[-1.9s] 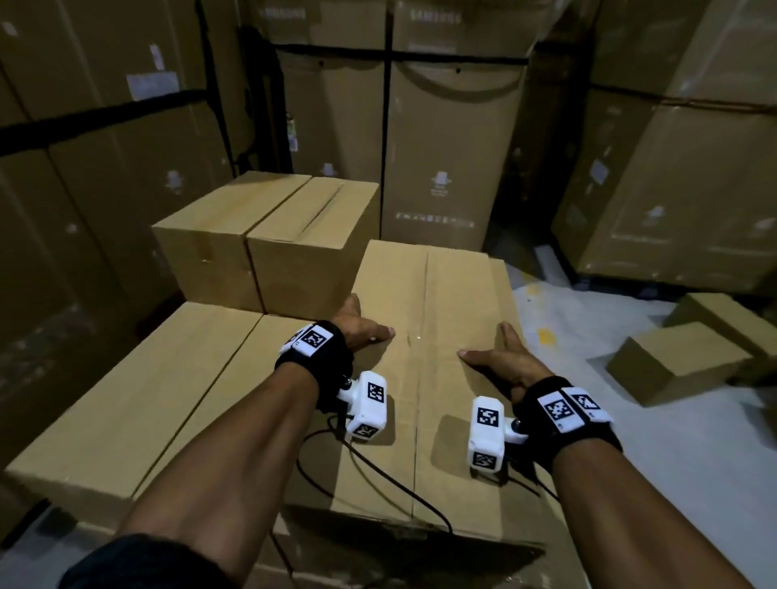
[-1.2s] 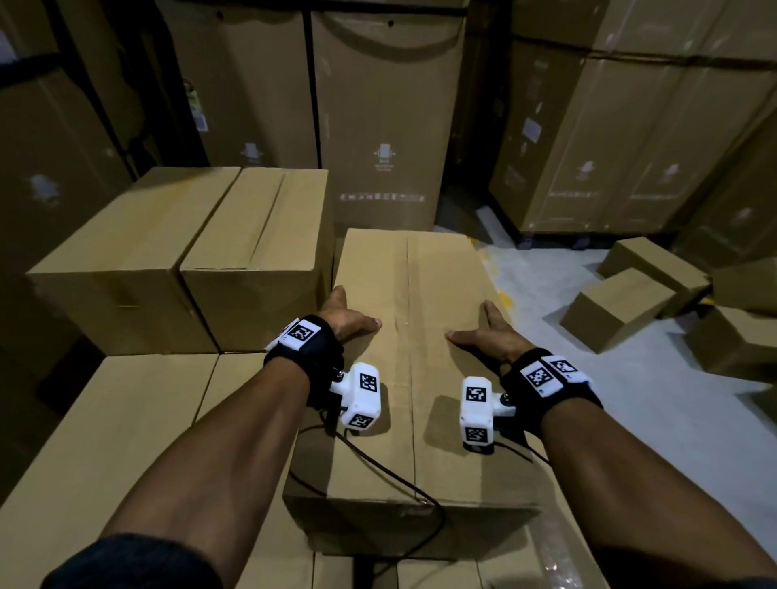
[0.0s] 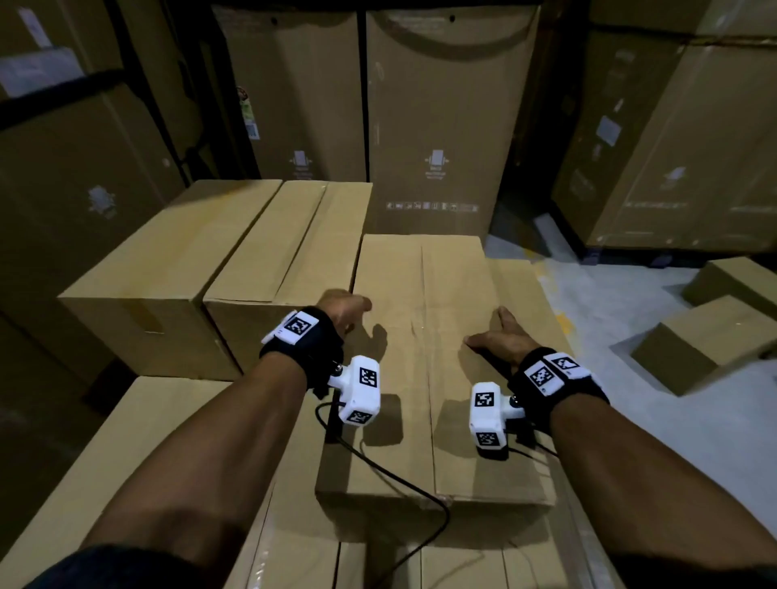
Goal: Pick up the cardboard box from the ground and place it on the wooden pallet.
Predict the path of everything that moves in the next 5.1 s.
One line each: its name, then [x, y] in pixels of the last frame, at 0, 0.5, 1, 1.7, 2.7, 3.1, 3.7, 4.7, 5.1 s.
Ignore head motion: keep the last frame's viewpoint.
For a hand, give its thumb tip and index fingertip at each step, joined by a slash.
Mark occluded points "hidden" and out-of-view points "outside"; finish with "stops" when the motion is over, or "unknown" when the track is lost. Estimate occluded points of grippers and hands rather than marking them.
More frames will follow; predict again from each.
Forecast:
long brown cardboard box: [431, 370] [443, 356] [447, 362] [446, 355] [440, 281] [440, 277] [435, 274] [423, 285] [423, 285]
left hand: [364, 305]/[356, 312] [315, 334]/[314, 301] [323, 322]/[325, 275] [326, 327]/[338, 282] [321, 329]/[339, 277] [328, 327]/[337, 276] [329, 329]/[336, 278] [400, 519]/[400, 469] outside
right hand: [463, 339]/[501, 307] [392, 487]/[424, 400] [368, 508]/[416, 442] [369, 466]/[404, 415] [387, 317]/[406, 296] [391, 312]/[407, 289] [391, 317]/[402, 285] [498, 543]/[517, 513] outside

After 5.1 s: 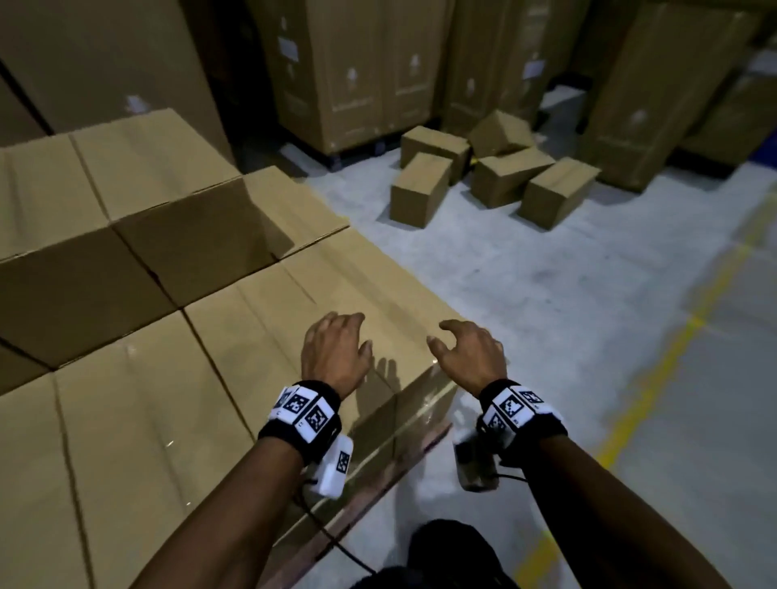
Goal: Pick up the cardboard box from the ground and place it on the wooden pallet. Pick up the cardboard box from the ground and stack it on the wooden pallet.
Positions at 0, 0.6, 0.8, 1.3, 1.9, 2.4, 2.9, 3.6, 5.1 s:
long brown cardboard box: [559, 192] [559, 192] [559, 192] [559, 192] [559, 192] [559, 192] [559, 192] [557, 199] [598, 88]
left hand: [368, 340]/[359, 314] [596, 295]/[581, 273] [624, 268]/[609, 249] [624, 171]/[615, 165] [612, 118]/[602, 115] [598, 112]/[588, 113] [571, 146]/[560, 147] [562, 175]/[552, 168] [608, 64]/[588, 48]
right hand: [428, 338]/[438, 326] [653, 309]/[652, 298] [680, 277]/[679, 268] [667, 183]/[673, 179] [647, 123]/[651, 122] [630, 113]/[637, 117] [597, 150]/[606, 156] [576, 176]/[591, 179] [628, 62]/[644, 56]

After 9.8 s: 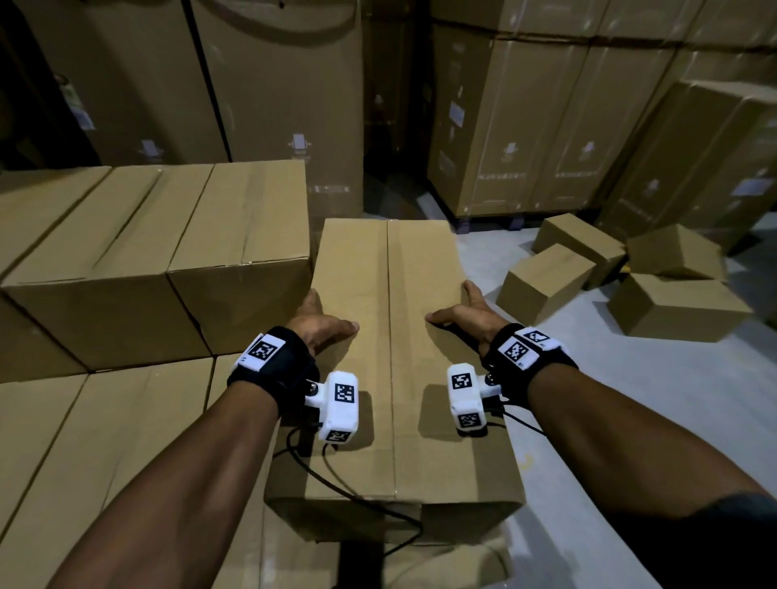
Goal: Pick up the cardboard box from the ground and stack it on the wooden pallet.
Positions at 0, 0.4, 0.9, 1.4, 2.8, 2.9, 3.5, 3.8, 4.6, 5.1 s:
long brown cardboard box: [392, 364] [392, 330] [381, 310] [386, 301] [369, 306] [363, 309] [368, 297] [367, 295] [367, 246] [363, 231]
left hand: [356, 326]/[312, 293] [360, 299]/[316, 274] [348, 284]/[308, 263] [350, 281]/[310, 262] [286, 302]/[286, 265] [285, 304]/[289, 259] [296, 282]/[297, 240] [295, 285]/[297, 239] [298, 286]/[300, 242] [296, 279]/[300, 234]
right hand: [429, 319]/[464, 284] [424, 288]/[456, 259] [407, 275]/[436, 249] [406, 271]/[431, 245] [365, 374]/[381, 323] [354, 389]/[376, 335] [349, 391]/[375, 347] [348, 389]/[375, 345] [343, 310]/[360, 287] [343, 282]/[356, 269]

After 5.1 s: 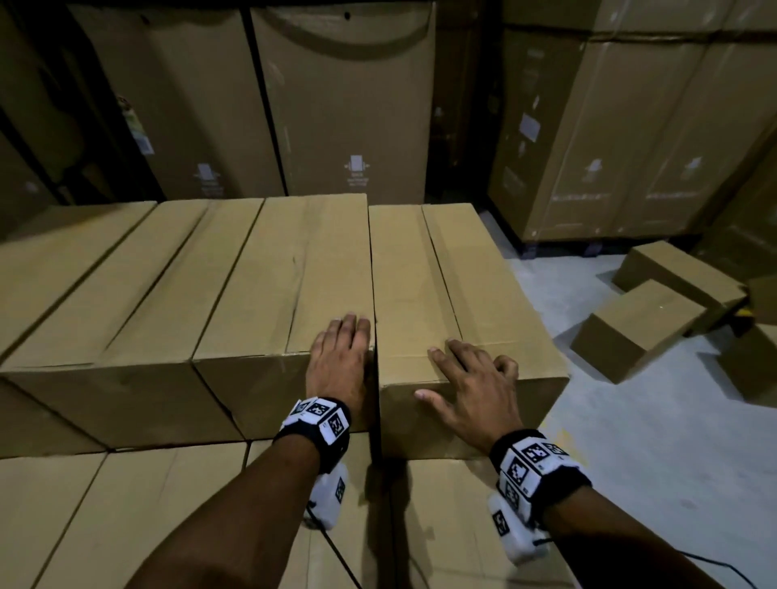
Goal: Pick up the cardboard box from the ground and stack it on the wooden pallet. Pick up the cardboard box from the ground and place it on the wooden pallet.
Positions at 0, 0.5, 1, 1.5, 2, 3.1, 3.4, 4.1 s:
long brown cardboard box: [452, 316] [447, 301] [444, 293] [438, 288] stops
left hand: [354, 368]/[362, 308] [355, 364]/[363, 307] [362, 366]/[362, 309] [372, 365]/[376, 309] [368, 357]/[375, 312] outside outside outside
right hand: [419, 387]/[435, 359] [415, 361]/[429, 334] [417, 346]/[425, 317] [442, 352]/[444, 311] [452, 348]/[454, 315] outside outside outside

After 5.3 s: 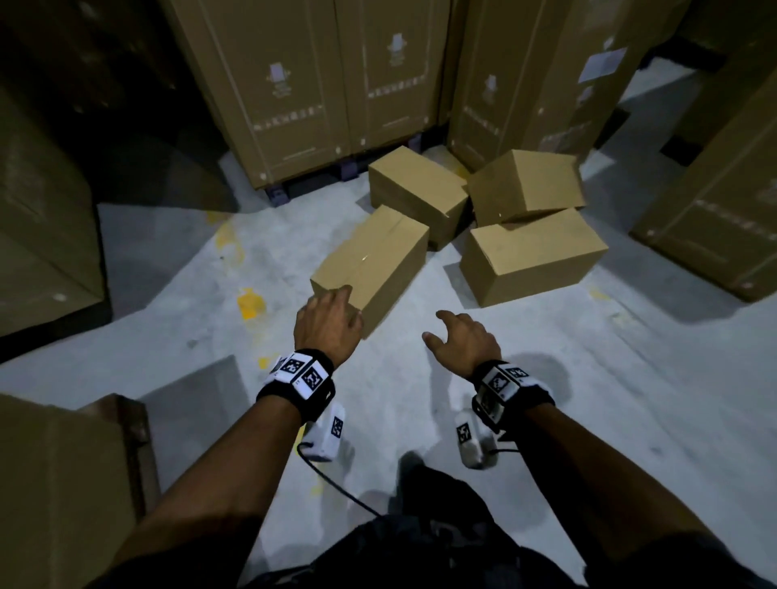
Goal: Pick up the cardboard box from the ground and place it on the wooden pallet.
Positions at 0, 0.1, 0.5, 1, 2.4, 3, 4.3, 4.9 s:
long brown cardboard box with clear tape: [371, 265] [371, 265] [371, 265] [371, 265] [370, 269] [348, 186] [164, 239] [55, 582]
left hand: [358, 316]/[346, 293] [349, 268]/[339, 246] [332, 208]/[323, 197] [322, 188]/[319, 186] [362, 240]/[357, 239] [329, 157]/[317, 144] [111, 225]/[5, 242] outside
right hand: [427, 335]/[441, 315] [414, 282]/[427, 266] [392, 220]/[408, 215] [366, 207]/[385, 212] [381, 251]/[400, 254] [355, 168]/[386, 155] [178, 190]/[173, 133] [45, 541]/outside

